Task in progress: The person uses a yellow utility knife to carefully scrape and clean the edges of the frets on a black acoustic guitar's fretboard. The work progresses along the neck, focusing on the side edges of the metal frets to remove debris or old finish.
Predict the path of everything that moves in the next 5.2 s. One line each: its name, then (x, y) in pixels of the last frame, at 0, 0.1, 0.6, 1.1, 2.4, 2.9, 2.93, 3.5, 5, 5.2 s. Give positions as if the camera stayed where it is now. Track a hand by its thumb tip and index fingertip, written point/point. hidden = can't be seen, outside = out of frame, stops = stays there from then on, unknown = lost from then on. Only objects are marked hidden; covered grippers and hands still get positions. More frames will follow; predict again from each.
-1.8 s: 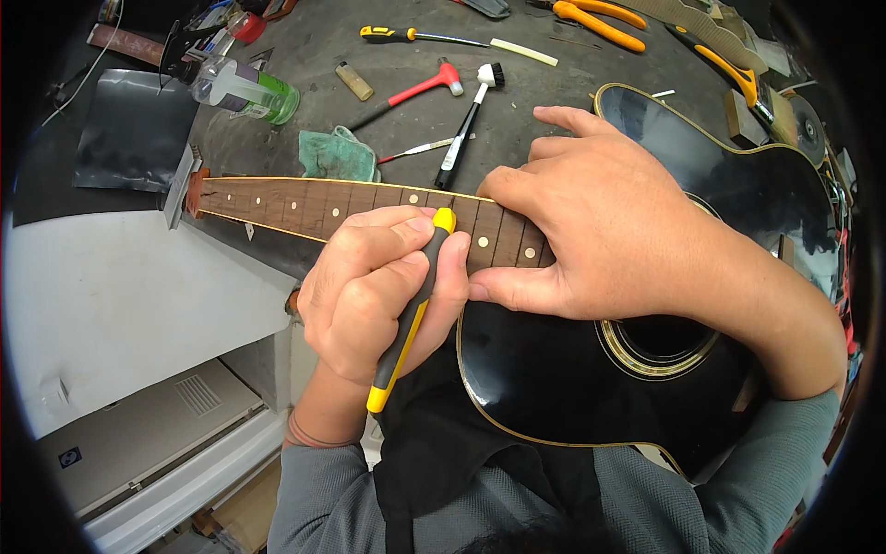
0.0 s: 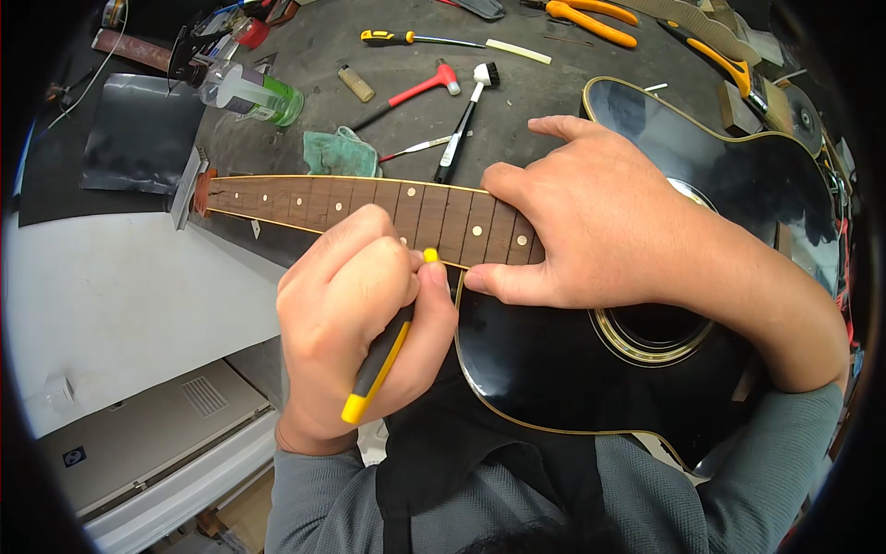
yellow and grey utility knife: (390, 337) (385, 339) (414, 177) (446, 153) (337, 263) (369, 274) (369, 274) (389, 280) (429, 150) (425, 147)
left hand: (420, 266)/(389, 301) (419, 274)/(387, 306) (455, 208)/(431, 167) (474, 125)/(468, 152) (386, 211)/(356, 202) (413, 218)/(380, 218) (413, 218)/(381, 219) (417, 218)/(389, 233) (480, 131)/(463, 154) (480, 125)/(459, 158)
right hand: (499, 272)/(529, 207) (499, 272)/(531, 208) (491, 272)/(531, 201) (492, 269)/(525, 203) (505, 271)/(507, 201) (504, 273)/(516, 204) (503, 273)/(517, 204) (502, 271)/(523, 208) (504, 265)/(522, 199) (503, 266)/(523, 198)

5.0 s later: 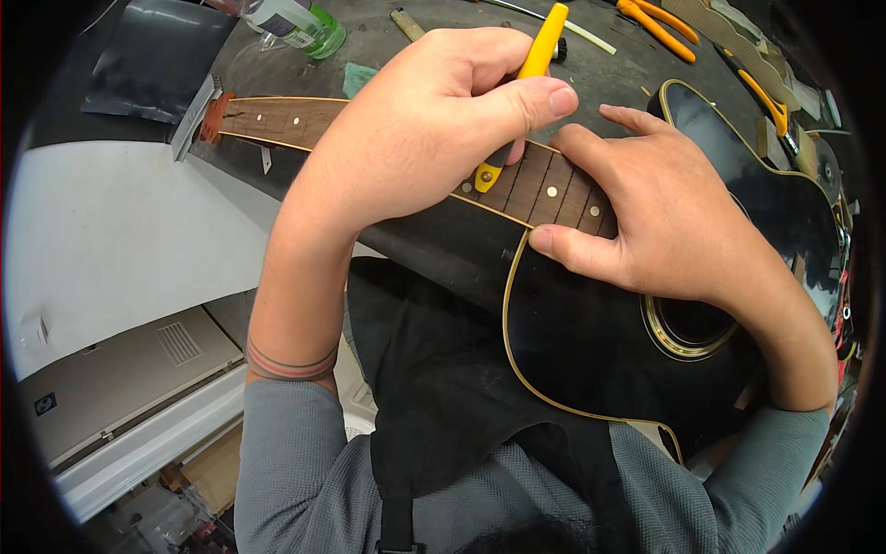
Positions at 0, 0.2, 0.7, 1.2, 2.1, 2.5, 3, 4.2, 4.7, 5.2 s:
yellow and grey utility knife: (523, 97) (517, 94) (506, 85) (519, 98) (399, 67) (459, 78) (471, 81) (514, 39) (467, 75) (440, 242)
left hand: (588, 92)/(552, 111) (586, 87)/(545, 114) (560, 71)/(530, 98) (574, 86)/(534, 120) (408, 63)/(424, 39) (514, 120)/(487, 72) (519, 130)/(500, 80) (551, 68)/(533, 46) (525, 135)/(502, 71) (509, 245)/(477, 187)

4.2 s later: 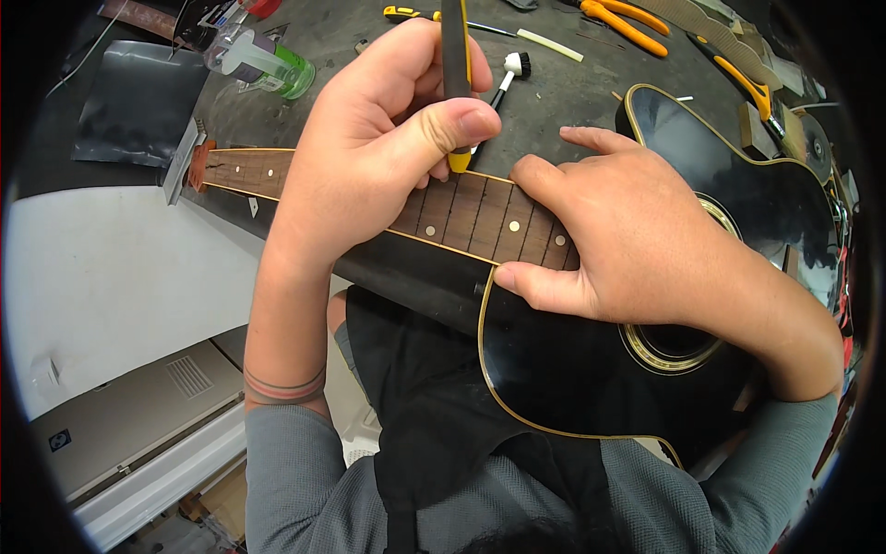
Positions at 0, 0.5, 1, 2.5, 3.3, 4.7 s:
yellow and grey utility knife: (457, 76) (412, 124) (402, 294) (427, 283) (428, 282) (263, 164)
left hand: (495, 103)/(479, 77) (477, 176)/(447, 113) (472, 287)/(430, 239) (481, 252)/(451, 239) (479, 250)/(451, 237) (304, 142)/(288, 110)

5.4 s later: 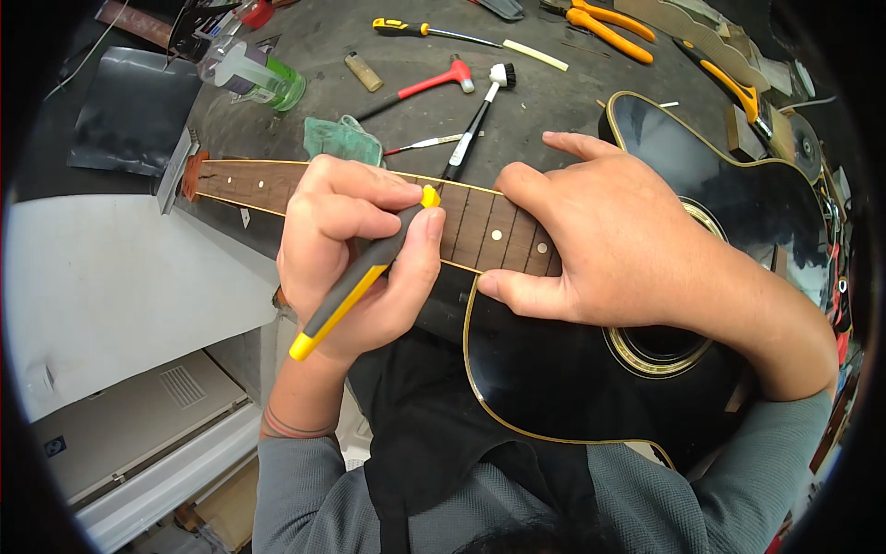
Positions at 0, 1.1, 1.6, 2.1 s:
yellow and grey utility knife: (368, 271) (392, 297) (373, 234) (419, 150)
left hand: (434, 209)/(388, 214) (432, 223)/(410, 249) (443, 227)/(400, 228) (449, 129)/(447, 144)

